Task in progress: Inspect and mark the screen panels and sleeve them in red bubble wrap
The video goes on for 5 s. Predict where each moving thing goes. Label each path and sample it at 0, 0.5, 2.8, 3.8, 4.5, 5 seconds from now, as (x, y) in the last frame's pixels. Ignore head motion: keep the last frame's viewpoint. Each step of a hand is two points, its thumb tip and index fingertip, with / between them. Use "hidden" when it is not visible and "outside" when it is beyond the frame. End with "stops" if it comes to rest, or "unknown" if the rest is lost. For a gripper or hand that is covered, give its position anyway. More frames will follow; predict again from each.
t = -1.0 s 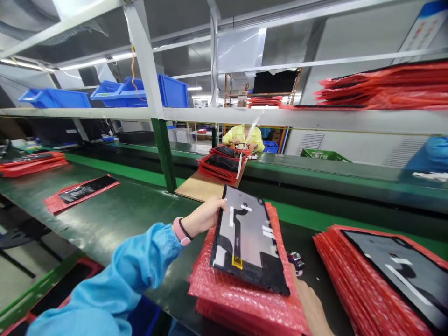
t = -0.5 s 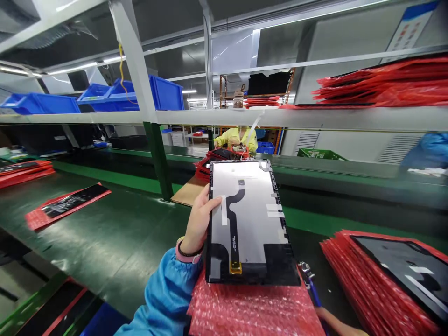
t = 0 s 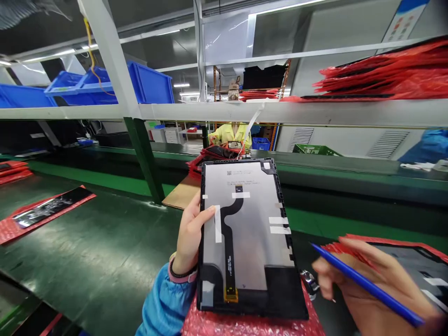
tablet screen panel: (248, 235) (251, 235) (281, 220) (264, 212) (256, 227) (236, 227)
blue pen: (365, 284) (333, 291) (355, 278) (337, 269) (348, 281) (349, 277)
left hand: (218, 204)/(217, 185) (226, 207)/(222, 188) (262, 275)/(290, 271) (199, 196)/(201, 193) (189, 196)/(192, 197) (176, 200)/(179, 205)
right hand: (432, 308)/(332, 248) (290, 252)/(318, 292) (313, 240)/(291, 218) (300, 248)/(293, 209) (300, 258)/(296, 241) unknown

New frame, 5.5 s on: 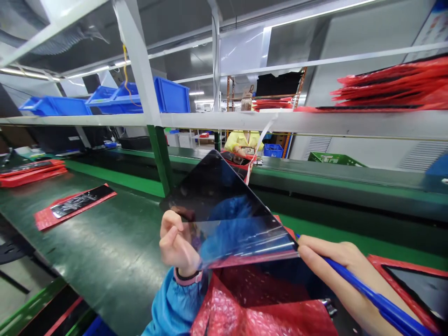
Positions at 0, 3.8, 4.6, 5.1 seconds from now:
tablet screen panel: (234, 224) hidden hidden (272, 262)
left hand: (175, 226)/(180, 233) (221, 168)/(229, 145) (226, 180)/(233, 158) (250, 206)/(241, 168)

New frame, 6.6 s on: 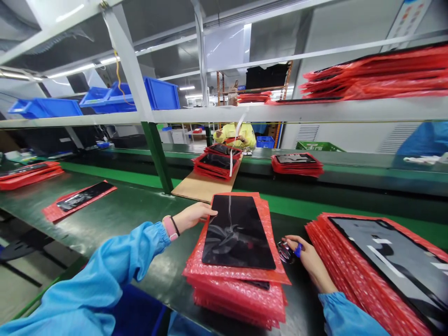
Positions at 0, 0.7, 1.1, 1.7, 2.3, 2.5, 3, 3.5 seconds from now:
tablet screen panel: (237, 230) (185, 217) (178, 229) (181, 214) stops
tablet screen panel: (258, 284) (258, 284) (258, 284) (258, 284) (258, 284) (258, 284) (237, 233) (251, 211)
blue pen: (298, 250) (298, 243) (294, 241) (283, 238) (287, 237) (288, 237) (293, 243) (322, 234)
red bubble wrap sleeve: (237, 243) (183, 228) (178, 236) (181, 219) stops
left hand: (222, 214)/(217, 213) (178, 202)/(178, 189) (173, 218)/(173, 203) (214, 216)/(213, 213) (214, 217)/(216, 214) (217, 217)/(215, 214) (227, 208)/(225, 208) (232, 193)/(231, 180)
right hand: (286, 236)/(284, 236) (290, 226)/(292, 226) unknown

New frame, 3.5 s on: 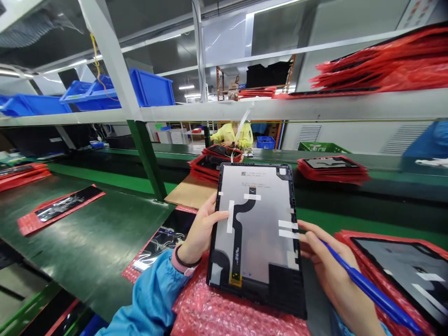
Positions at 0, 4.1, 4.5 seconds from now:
tablet screen panel: (256, 233) (222, 208) (217, 215)
blue pen: (364, 284) (333, 263) (287, 230)
left hand: (232, 213)/(231, 194) (168, 198)/(170, 202) (152, 213)/(166, 209)
right hand: (305, 231)/(293, 223) (282, 231)/(276, 227) (238, 206)/(242, 210)

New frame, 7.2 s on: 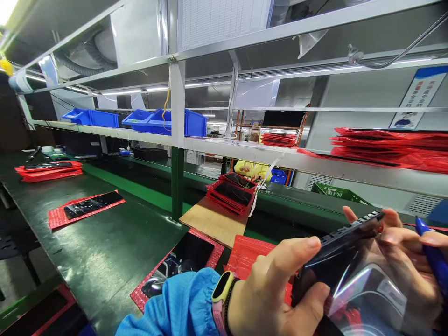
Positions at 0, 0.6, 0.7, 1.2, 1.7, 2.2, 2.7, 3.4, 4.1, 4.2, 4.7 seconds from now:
tablet screen panel: (346, 275) (331, 277) (326, 280) (314, 279) (308, 292) (285, 302) (262, 311) (282, 302) (192, 269) (189, 278) (195, 267)
blue pen: (431, 247) (413, 237) (402, 238) (373, 250) (353, 259) (338, 265) (299, 274) (335, 332) outside outside outside
red bubble wrap sleeve: (255, 261) (255, 261) (255, 261) (255, 261) (255, 261) (255, 261) (255, 261) (291, 302) (190, 276) (188, 283) (194, 273)
left hand: (322, 299)/(314, 244) (308, 270)/(298, 223) (303, 262)/(295, 215) (267, 209)/(275, 198) (265, 214)/(271, 203) (252, 221)/(252, 211) (238, 267)/(228, 269) (245, 262)/(239, 262) (183, 246)/(187, 237) (182, 252)/(185, 244) (187, 236)/(186, 233)
right hand: (373, 243)/(428, 243) (376, 240)/(417, 237) (369, 241)/(405, 237) unknown

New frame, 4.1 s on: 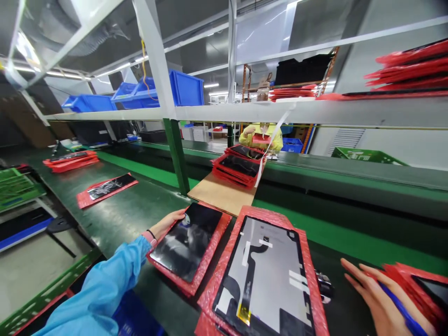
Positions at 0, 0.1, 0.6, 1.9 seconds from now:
tablet screen panel: (266, 278) (266, 278) (266, 278) (277, 261)
blue pen: (395, 301) (386, 306) (344, 333) (424, 317)
left hand: (190, 217)/(194, 210) (189, 222)/(193, 216) (193, 209)/(193, 206) (261, 233)/(263, 219)

